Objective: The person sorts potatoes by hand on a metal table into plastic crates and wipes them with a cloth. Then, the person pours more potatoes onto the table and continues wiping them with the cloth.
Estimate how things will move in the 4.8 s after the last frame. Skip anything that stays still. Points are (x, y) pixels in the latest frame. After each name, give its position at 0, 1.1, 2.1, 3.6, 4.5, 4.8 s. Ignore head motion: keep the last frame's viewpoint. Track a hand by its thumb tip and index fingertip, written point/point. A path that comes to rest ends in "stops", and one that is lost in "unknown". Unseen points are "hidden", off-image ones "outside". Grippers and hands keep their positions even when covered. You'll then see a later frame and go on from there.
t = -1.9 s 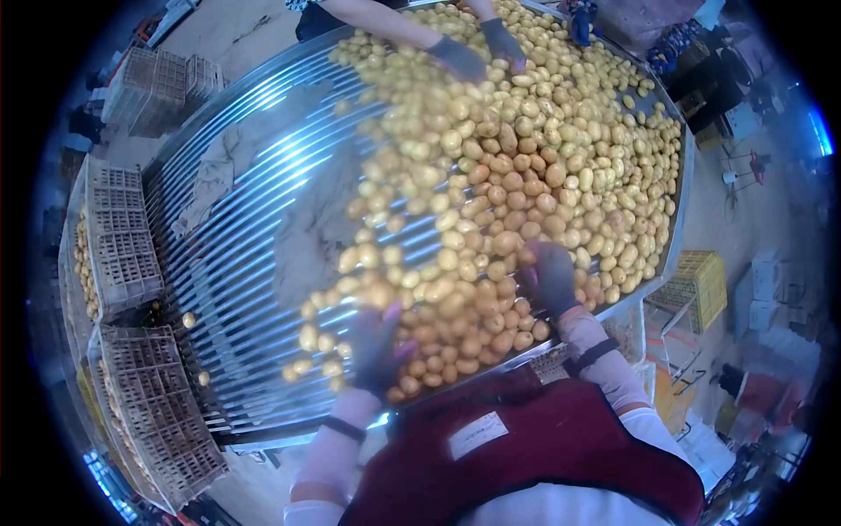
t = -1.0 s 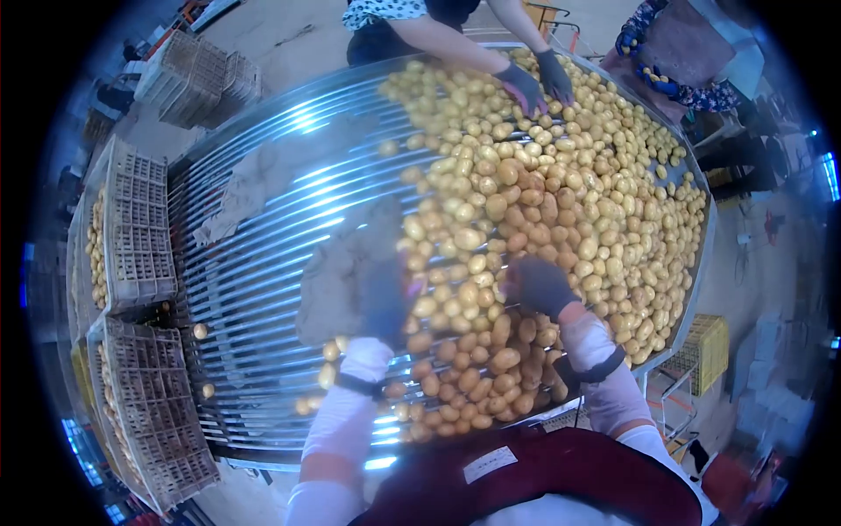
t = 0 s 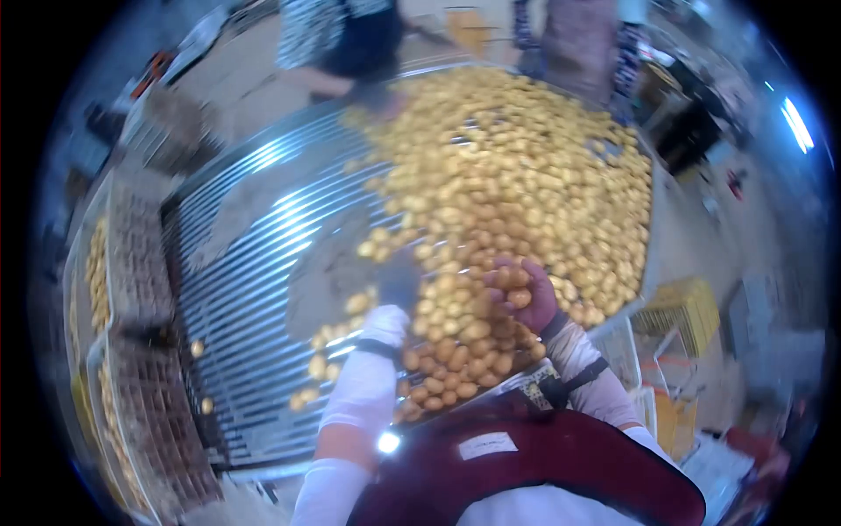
handful of small potatoes: hidden hidden hidden (412, 403) (575, 411) (617, 407)
left hand: (418, 267)/(412, 256) (464, 377)/(467, 343) (437, 363)/(418, 324) (392, 373)/(383, 356) (510, 390)/(520, 360) (504, 383)/(511, 349)
right hand: (519, 273)/(494, 266) (619, 445)/(620, 437) (486, 270)/(484, 247) (415, 395)/(404, 392) (508, 377)/(487, 363) (644, 404)/(624, 390)

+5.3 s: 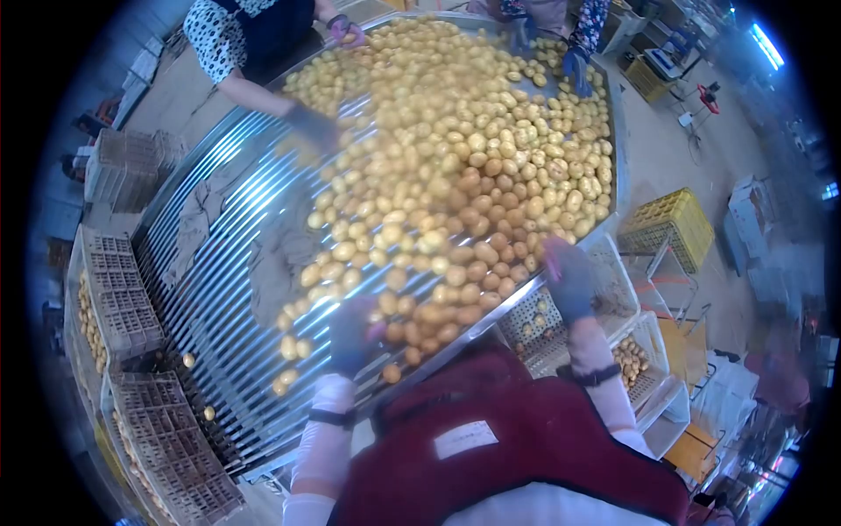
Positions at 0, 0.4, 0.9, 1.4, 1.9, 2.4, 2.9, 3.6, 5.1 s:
handful of small potatoes: hidden hidden hidden (365, 290) (382, 275) (402, 258) (425, 238) hidden hidden
left hand: (380, 326)/(371, 300) (393, 248)/(393, 225) (412, 233)/(412, 223) (365, 276)/(369, 268) (341, 223)/(340, 207) (356, 211)/(355, 198) (425, 247)/(415, 214) (264, 367)/(242, 359) (399, 304)/(381, 280)
right hand: (551, 263)/(552, 247) (513, 237)/(518, 232) (476, 227)/(478, 219) (436, 262)/(424, 254) (362, 197)/(352, 189) (370, 199)/(357, 195) (428, 215)/(397, 216) (655, 357)/(659, 354) (419, 183)/(420, 168)

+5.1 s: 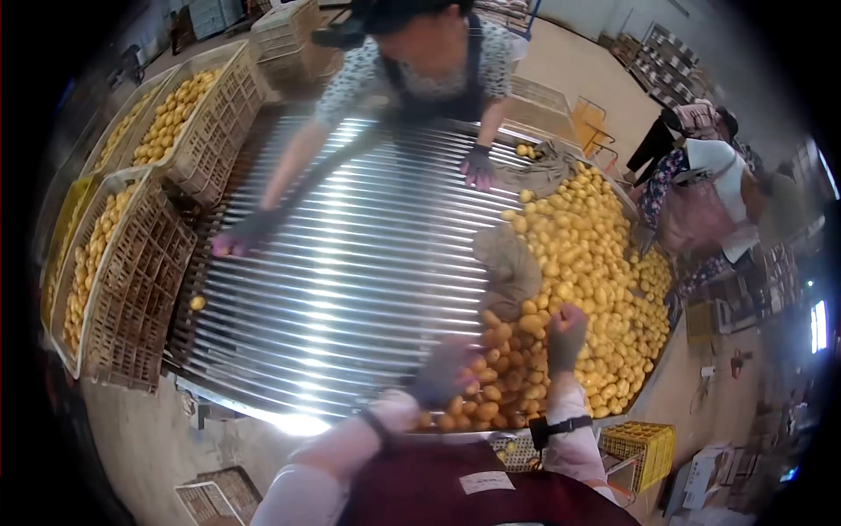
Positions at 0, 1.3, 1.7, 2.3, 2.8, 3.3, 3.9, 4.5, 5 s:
grey cloth: (509, 270) (557, 322) (579, 353) stops
white plastic crate: (204, 121) (204, 121) (204, 121) (232, 109) (236, 112) (360, 139) (369, 144) (489, 170) (200, 31)
left hand: (476, 383)/(476, 357) (120, 364)/(94, 360) (82, 344)/(80, 349) (71, 334)/(73, 341) (77, 343)/(77, 349) (76, 337)/(79, 347) (78, 337)/(82, 348) (84, 334)/(85, 351) (99, 327)/(97, 346)
right hand: (551, 315)/(558, 306) (554, 349)/(574, 337) (317, 250)/(326, 217) (179, 159)/(188, 146) (192, 166)/(204, 156) (368, 260)/(381, 247) (393, 275)/(399, 259) (511, 290)/(511, 277) (589, 290)/(573, 278)

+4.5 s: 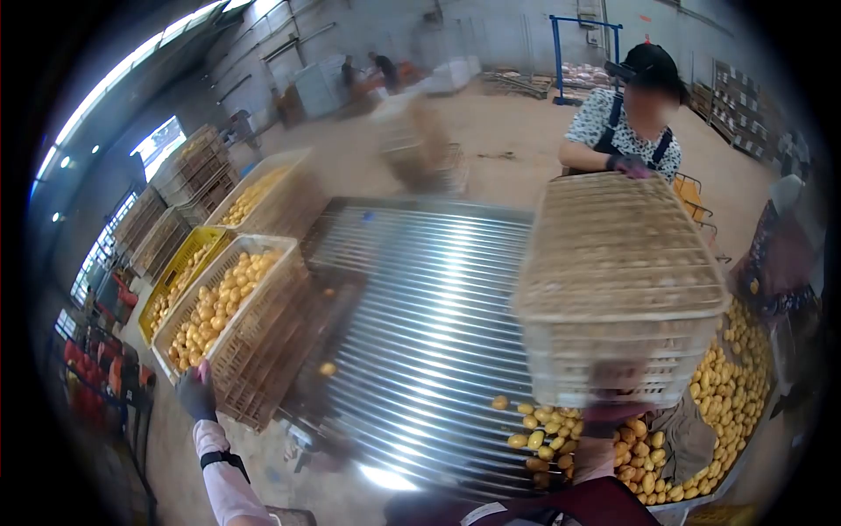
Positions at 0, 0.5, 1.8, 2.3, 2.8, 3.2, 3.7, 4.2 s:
white plastic crate: (618, 287) (364, 141) stops
white plastic crate: (236, 322) (239, 336) (202, 311) (220, 333) (258, 338) (292, 344) (306, 325) (301, 322)
left hand: (204, 364)/(200, 377) (226, 365)/(217, 378) (198, 372)/(191, 377) (222, 394)/(217, 403) (232, 448)/(237, 441) (250, 445)/(249, 430) (258, 445)/(251, 420) (273, 468)/(260, 436)
right hand: (626, 382)/(626, 370) (691, 376)/(679, 366) (229, 329)/(231, 321) (255, 332)/(261, 331) (284, 384)/(296, 386) (315, 381)/(333, 346) (332, 366)/(369, 324) (414, 371)/(417, 362)

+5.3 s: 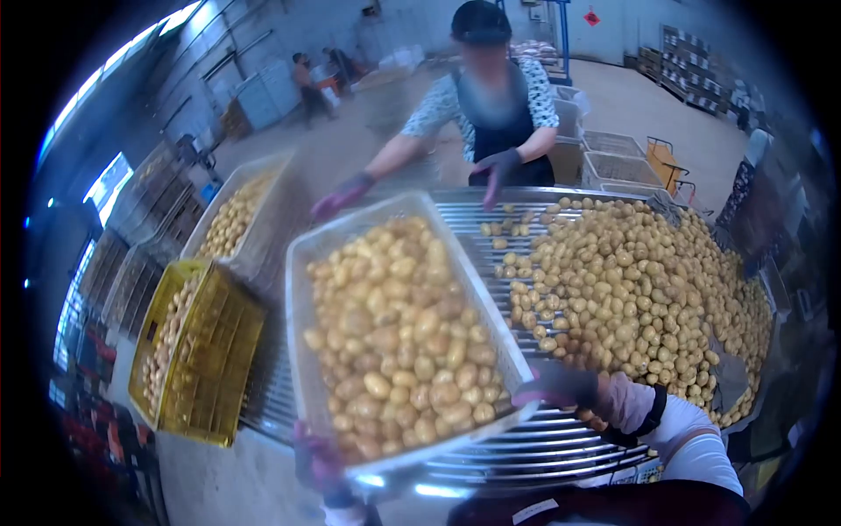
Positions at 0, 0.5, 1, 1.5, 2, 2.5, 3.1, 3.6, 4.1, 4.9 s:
white plastic crate: (401, 335) (417, 319) (485, 290) (519, 299) (560, 289) (575, 289) (638, 313) (634, 204) (408, 105) (408, 105)
left hand: (315, 461)/(315, 451) (339, 450)/(357, 458) (624, 418)/(603, 355) (450, 437)/(425, 406) (475, 410)/(450, 383) (500, 386)/(448, 365) (716, 381)/(660, 329) (650, 432)/(623, 394) (590, 422)/(580, 388) (593, 409)/(579, 384)
right hand: (527, 405)/(508, 395) (538, 389)/(523, 372) (614, 334)/(611, 319) (612, 349)/(616, 340) (624, 332)/(621, 325) (624, 338)/(620, 333) (626, 372)/(609, 372) (656, 332)/(633, 334) (675, 421)/(695, 403) (673, 414)/(681, 400)

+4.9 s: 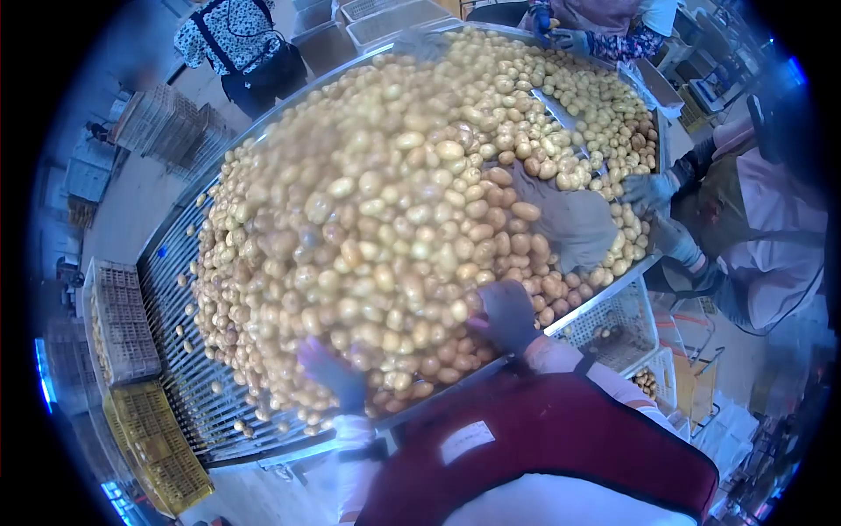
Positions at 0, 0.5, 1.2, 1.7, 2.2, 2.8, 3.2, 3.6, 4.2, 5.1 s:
grey cloth: (572, 221) (572, 221) (563, 208) (363, 261) (329, 356) (336, 363) (333, 348) (312, 389) (351, 304) (330, 245)
left hand: (356, 346)/(310, 338) (392, 338)/(364, 307) (391, 339)/(371, 309) (349, 322)/(353, 284) (245, 387)/(246, 368) (276, 391)/(266, 395) (334, 394)/(327, 388) (195, 469)/(183, 458) (188, 359)/(180, 349) (201, 266)/(175, 251)
right hand: (471, 318)/(481, 295) (544, 268)/(552, 259) (595, 186)/(599, 182) (353, 385)/(321, 360) (406, 291)/(404, 258) (363, 328)/(364, 301) (362, 301)/(350, 278) (596, 90)/(603, 67) (554, 128)/(550, 108) (431, 115)/(433, 87)

